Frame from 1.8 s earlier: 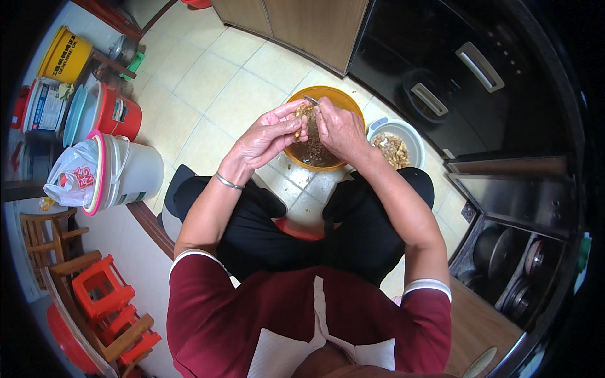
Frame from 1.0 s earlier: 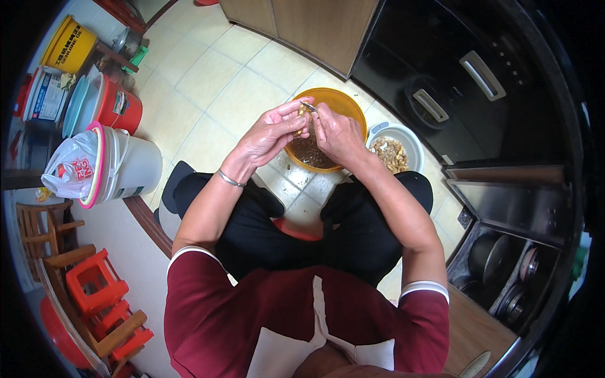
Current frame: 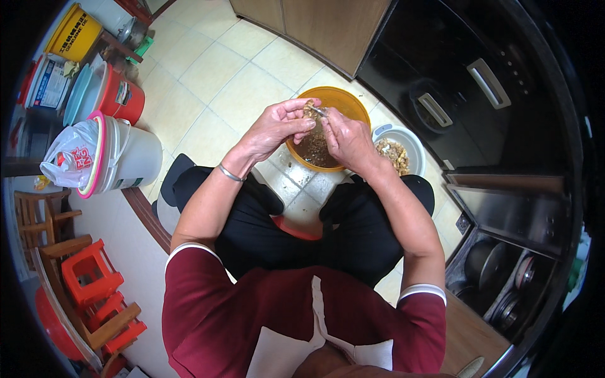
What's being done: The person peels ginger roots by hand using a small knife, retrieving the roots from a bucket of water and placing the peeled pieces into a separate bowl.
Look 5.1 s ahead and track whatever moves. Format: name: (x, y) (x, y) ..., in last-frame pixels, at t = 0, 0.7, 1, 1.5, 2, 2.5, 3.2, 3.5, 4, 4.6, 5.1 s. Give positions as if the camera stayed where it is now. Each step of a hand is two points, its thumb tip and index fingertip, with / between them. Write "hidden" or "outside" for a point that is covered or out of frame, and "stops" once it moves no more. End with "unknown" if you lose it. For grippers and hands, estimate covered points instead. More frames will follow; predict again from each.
knobby ginger root piece: (309, 114) (311, 115) (310, 113) (307, 112) (302, 112) (301, 113) (302, 109) (301, 108) (298, 105) stops
small metal knife: (320, 112) (316, 114) (316, 113) (325, 105) (332, 97) (331, 98) (308, 114) (327, 102) (323, 103) (308, 111) (323, 103)
left hand: (314, 122)/(321, 105) (312, 122)/(318, 117) (304, 117)/(316, 113) (305, 112)/(316, 112) (297, 112)/(314, 108) (297, 111)/(318, 109) (304, 117)/(311, 104) (302, 118)/(309, 106) (298, 113)/(303, 96) stops
right hand: (325, 122)/(328, 120) (320, 123)/(327, 122) (321, 124)/(324, 120) (325, 116)/(330, 116) (330, 110)/(335, 111) (331, 112)/(336, 112) (314, 122)/(322, 124) (326, 114)/(334, 117) (325, 114)/(333, 119) (310, 122)/(320, 124) (321, 112)/(329, 116)

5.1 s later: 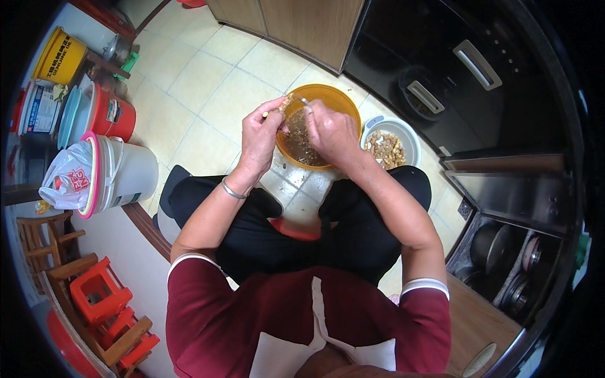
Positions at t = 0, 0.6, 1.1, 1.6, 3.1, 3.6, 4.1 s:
small metal knife: (306, 102) (318, 91) (305, 104) (310, 98) (310, 98) (298, 104) (305, 103)
right hand: (306, 112)/(314, 115) (316, 103)/(322, 108) (306, 115)/(313, 118) (312, 110)/(317, 114) (311, 108)/(315, 113) (302, 113)/(307, 117) (303, 111)/(305, 128)

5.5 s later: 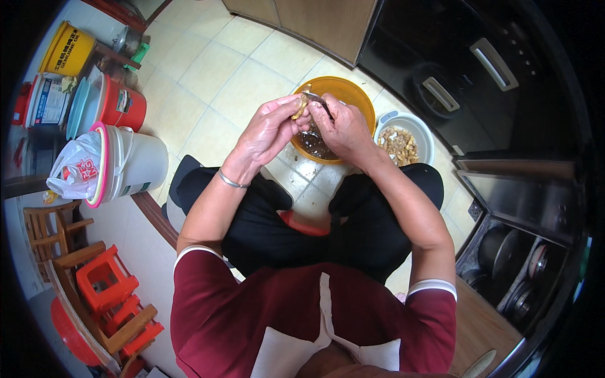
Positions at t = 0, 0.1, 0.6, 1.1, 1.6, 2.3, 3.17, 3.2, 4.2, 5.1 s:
small metal knife: (318, 100) (318, 103) (317, 106) (319, 105) (316, 105) (312, 97) (309, 98) (309, 97) (311, 93) (305, 95)
left hand: (299, 100)/(312, 102) (300, 102)/(313, 100) (300, 103)/(315, 99) (299, 98)/(315, 96) (301, 105)/(316, 100) (291, 100)/(302, 104) (293, 99)/(312, 97) (292, 98)/(310, 96) (286, 91)/(314, 95) (292, 93)/(305, 87)
right hand: (313, 108)/(321, 112) (310, 110)/(320, 115) (307, 112)/(303, 115) (312, 110)/(317, 114) (309, 110)/(309, 116) (315, 105)/(321, 111) (314, 104)/(322, 109) (314, 103)/(323, 109) (315, 104)/(321, 106) (310, 105)/(317, 109)

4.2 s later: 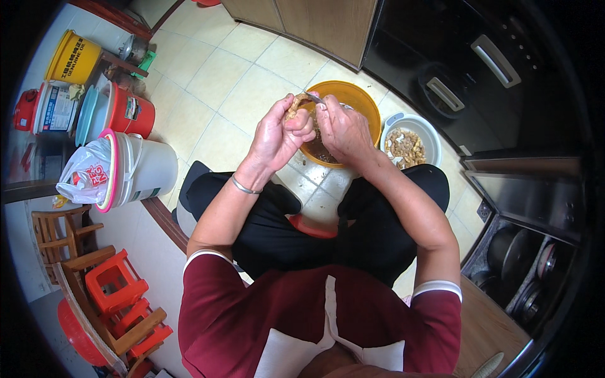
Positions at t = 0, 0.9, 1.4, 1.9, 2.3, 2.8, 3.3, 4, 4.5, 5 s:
knobby ginger root piece: (296, 104) (300, 102) (303, 99) (299, 102) (293, 107) (298, 110) (299, 113) (304, 114) (296, 106) (297, 110)

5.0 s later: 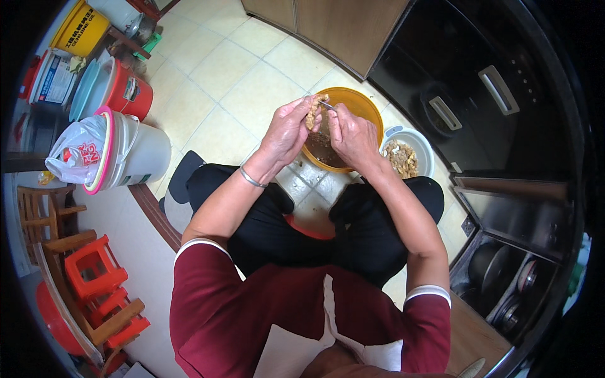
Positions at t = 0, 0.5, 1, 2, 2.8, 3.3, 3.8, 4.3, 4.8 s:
small metal knife: (329, 106) (331, 105) (331, 108) (339, 106) (328, 114) (322, 118) (333, 108) (329, 114) (329, 108)
right hand: (330, 115)/(337, 119) (333, 114)/(340, 117) (336, 112)/(343, 116) (342, 115)/(346, 122) (329, 123)/(336, 126) (325, 125)/(332, 127) (337, 116)/(344, 121) stops

